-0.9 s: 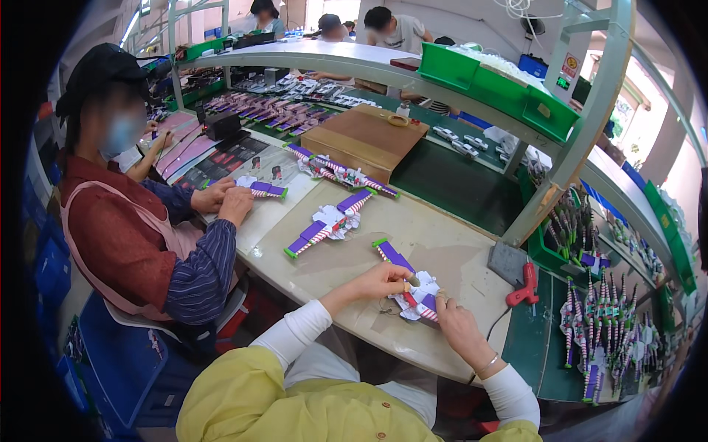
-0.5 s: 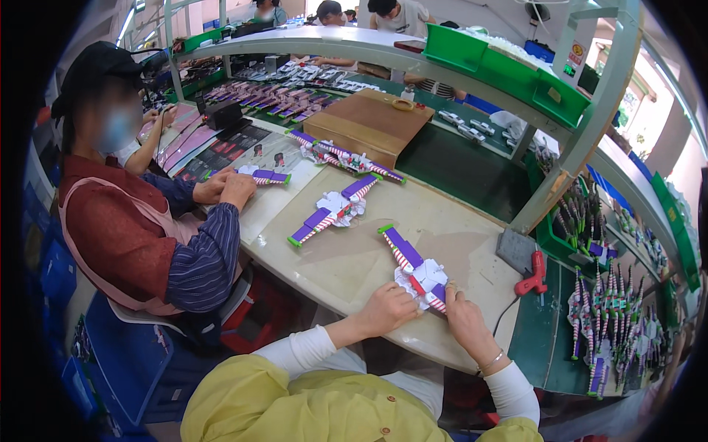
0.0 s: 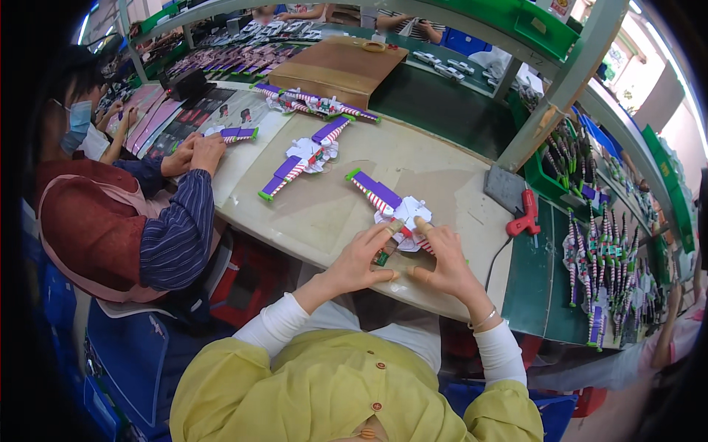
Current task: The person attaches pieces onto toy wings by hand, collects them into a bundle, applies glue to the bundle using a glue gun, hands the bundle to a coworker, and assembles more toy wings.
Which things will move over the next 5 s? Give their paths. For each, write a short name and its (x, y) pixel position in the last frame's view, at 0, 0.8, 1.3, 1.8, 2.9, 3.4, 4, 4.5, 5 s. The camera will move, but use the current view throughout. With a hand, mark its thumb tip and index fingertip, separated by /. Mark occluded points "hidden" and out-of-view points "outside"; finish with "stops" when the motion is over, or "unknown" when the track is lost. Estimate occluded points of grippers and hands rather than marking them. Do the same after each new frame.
purple and white toy wing: (407, 220) (408, 219) (407, 218) (408, 218) (407, 217) (407, 216) (407, 217) (407, 211) (333, 110)
small green circuit board: (381, 259) (402, 254) (411, 241) (410, 237) (400, 231) hidden hidden hidden hidden
left hand: (393, 272)/(399, 228) (403, 261)/(403, 256) (405, 257)/(405, 222) (401, 247)/(397, 241) (396, 237)/(387, 237) (390, 240)/(384, 241) (389, 256)/(386, 249) (376, 223)/(375, 190) (333, 142)/(306, 124)
right hand: (417, 268)/(420, 220) (406, 254)/(412, 227) (412, 247)/(412, 246) (414, 238)/(416, 239) (407, 230)/(415, 233) (403, 229)/(409, 230) (409, 243)/(407, 235) (406, 233)/(410, 228) (404, 270)/(416, 255)

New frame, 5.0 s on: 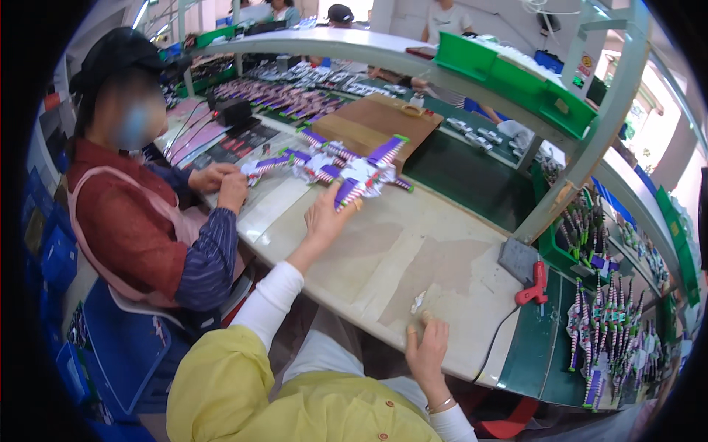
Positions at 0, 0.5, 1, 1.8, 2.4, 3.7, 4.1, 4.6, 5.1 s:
purple and white toy wing: (363, 173) (364, 133) stops
left hand: (360, 204)/(337, 183) (358, 145)/(343, 132) (417, 294)/(423, 297) (417, 283)/(416, 302) (374, 263)/(380, 261) (415, 282)/(411, 289) (425, 275)/(424, 271) (414, 280)/(423, 263) (434, 278)/(437, 273)
right hand: (412, 330)/(425, 317) (401, 331)/(415, 316) (402, 327)/(424, 302) (432, 290)/(437, 274) (433, 254)/(441, 246) (417, 295)/(428, 273) (431, 282)/(442, 262) (452, 279)/(456, 270) (449, 280)/(435, 283)

